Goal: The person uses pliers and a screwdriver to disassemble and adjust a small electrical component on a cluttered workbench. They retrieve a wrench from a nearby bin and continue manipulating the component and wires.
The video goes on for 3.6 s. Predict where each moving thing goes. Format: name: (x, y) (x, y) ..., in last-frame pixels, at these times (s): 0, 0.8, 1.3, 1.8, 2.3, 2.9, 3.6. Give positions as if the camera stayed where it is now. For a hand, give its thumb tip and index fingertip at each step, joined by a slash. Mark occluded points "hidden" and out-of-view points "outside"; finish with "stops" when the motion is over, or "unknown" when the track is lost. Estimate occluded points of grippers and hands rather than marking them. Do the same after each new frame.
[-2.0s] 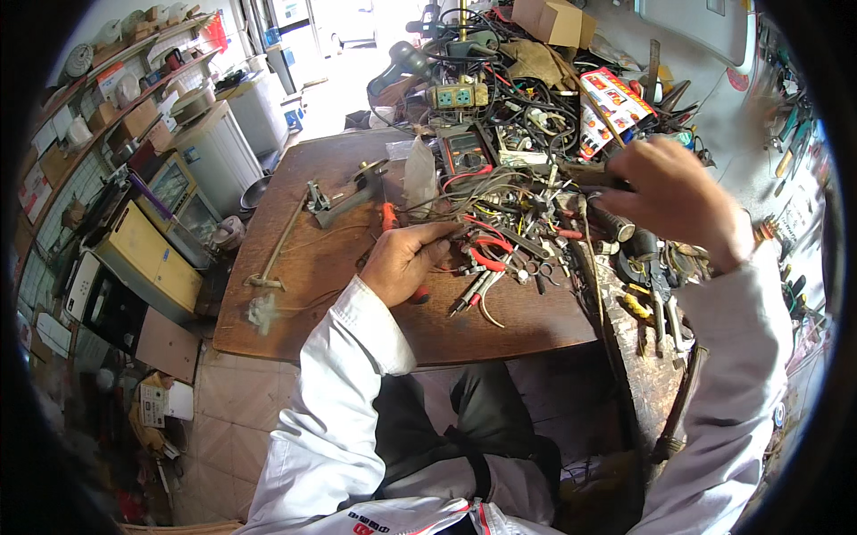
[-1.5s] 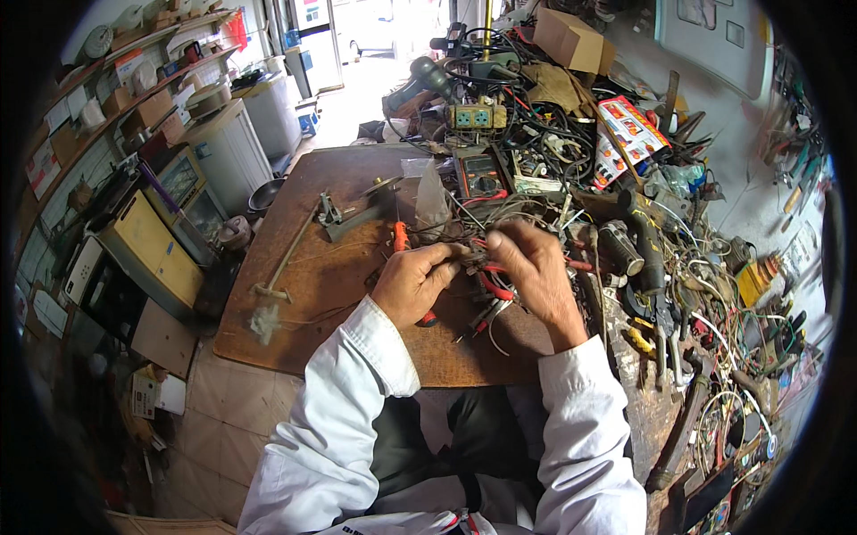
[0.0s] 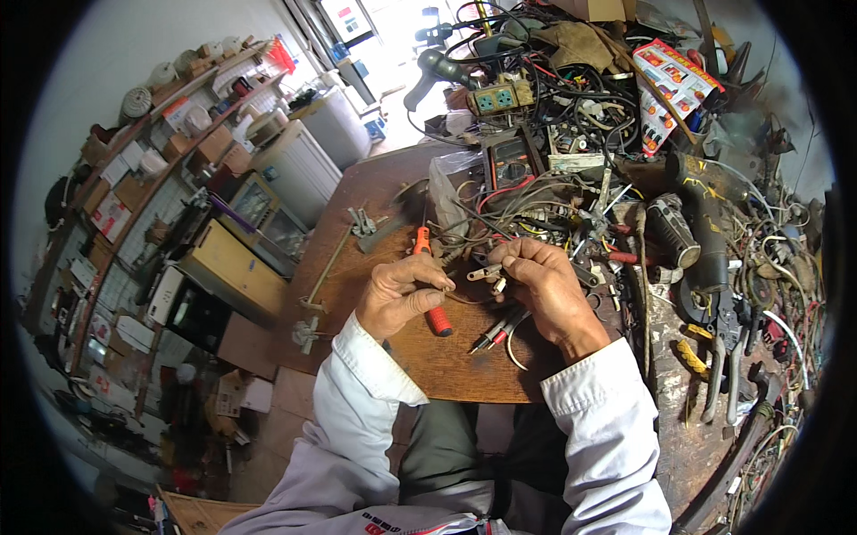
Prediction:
small metal igniter bracket with wires: (490, 273) (489, 272) (514, 258) (526, 262) (454, 272) stops
grey metal valve with thin tubes: (307, 333) (307, 333) (307, 333) (311, 319) (323, 322) stops
left hand: (440, 297)/(444, 288) (432, 308)/(436, 293) (452, 304)/(453, 278) (305, 331)/(288, 300) (325, 329)/(312, 308) stops
right hand: (505, 260)/(491, 260) (506, 258)/(491, 258) (520, 256)/(520, 246) (526, 267)/(523, 258) (467, 293)/(449, 282) (497, 455)/(504, 454) (460, 435)/(468, 429)

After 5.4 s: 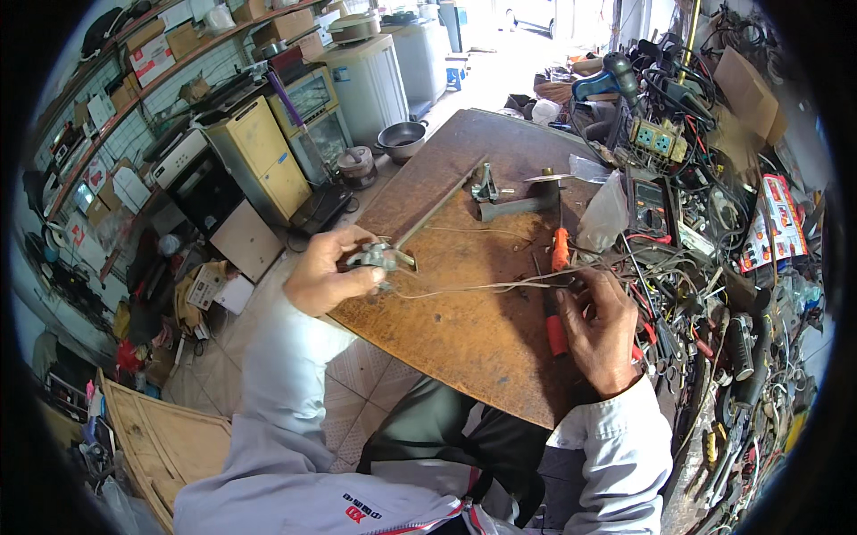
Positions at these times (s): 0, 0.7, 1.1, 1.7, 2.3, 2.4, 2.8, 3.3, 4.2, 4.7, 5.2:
small metal igniter bracket with wires: (578, 282) (580, 281) (585, 298) (598, 285) (612, 278) (611, 277) (608, 280) (604, 277) (601, 282) (603, 281) (597, 273)
grey metal valve with thin tubes: (374, 259) (381, 248) (378, 247) (384, 244) (406, 230) (417, 234) (401, 235) stops
left hand: (381, 273)/(384, 246) (383, 253)/(386, 237) (372, 245)/(379, 233) (377, 237)/(382, 231) (415, 242)/(400, 217) (423, 248)/(407, 224) (573, 294)/(598, 254) (580, 287)/(602, 257) (571, 283)/(598, 259) (573, 280)/(593, 263) (563, 269)/(584, 253)
right hand: (567, 295)/(574, 274) (591, 293)/(597, 276) (591, 317)/(600, 288) (622, 279)/(614, 289) (640, 266)/(625, 275) (638, 268)/(622, 275) (630, 269)/(618, 277) (627, 279)/(615, 278) (592, 311)/(597, 285) (592, 310)/(596, 284) (591, 300)/(596, 285)

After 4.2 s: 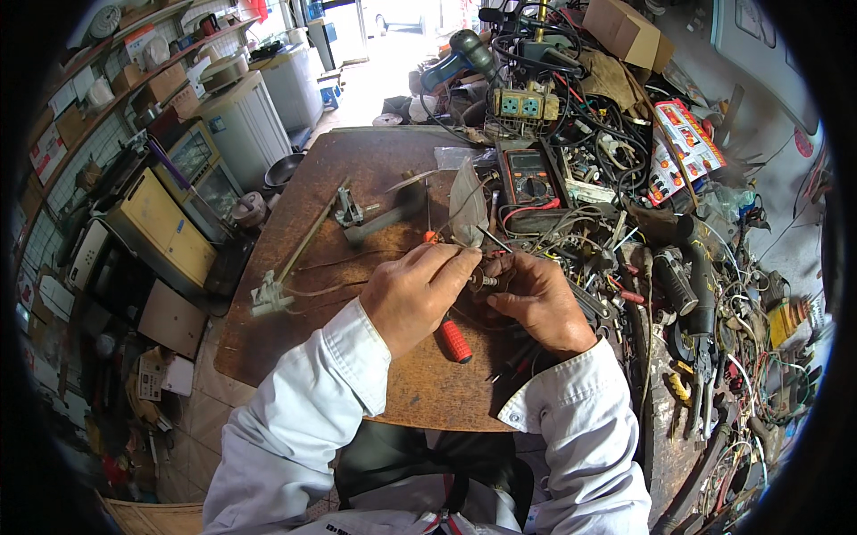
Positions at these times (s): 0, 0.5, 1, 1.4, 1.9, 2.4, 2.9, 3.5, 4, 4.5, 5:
left hand: (454, 285)/(472, 253) (455, 281)/(468, 259) (442, 272)/(457, 250) (449, 284)/(472, 249) (459, 281)/(471, 244) (459, 287)/(466, 246) (465, 295)/(466, 257) (469, 298)/(472, 259) (463, 289)/(465, 257) (461, 282)/(461, 257) (459, 281)/(458, 253)
right hand: (490, 303)/(485, 276) (489, 303)/(484, 276) (482, 295)/(483, 278) (479, 293)/(481, 283) (479, 290)/(482, 284) (479, 296)/(479, 280) (483, 297)/(483, 276) (487, 299)/(486, 281) (484, 296)/(483, 276) (483, 291)/(482, 268) (487, 285)/(482, 272)

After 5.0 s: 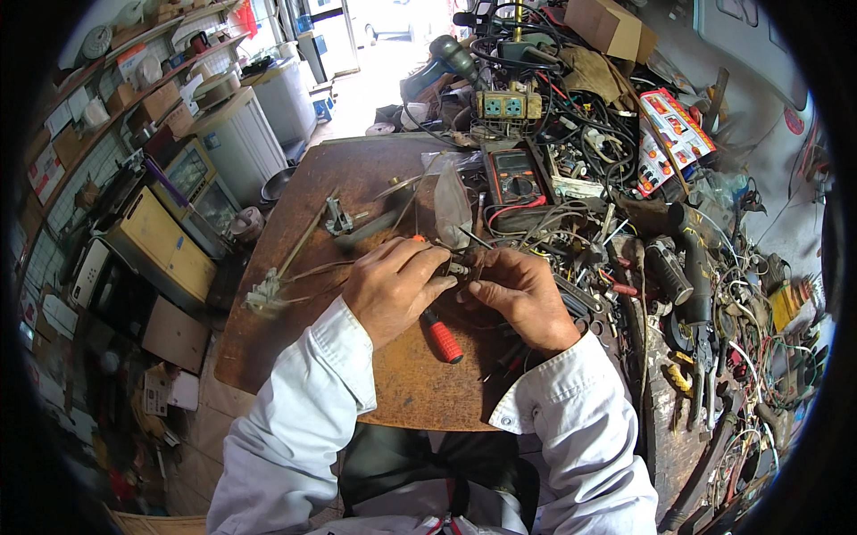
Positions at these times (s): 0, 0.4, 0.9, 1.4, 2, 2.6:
left hand: (445, 282)/(442, 254) (438, 281)/(436, 250) (437, 284)/(441, 253) (434, 275)/(444, 240) (433, 268)/(449, 232) (433, 279)/(443, 241)

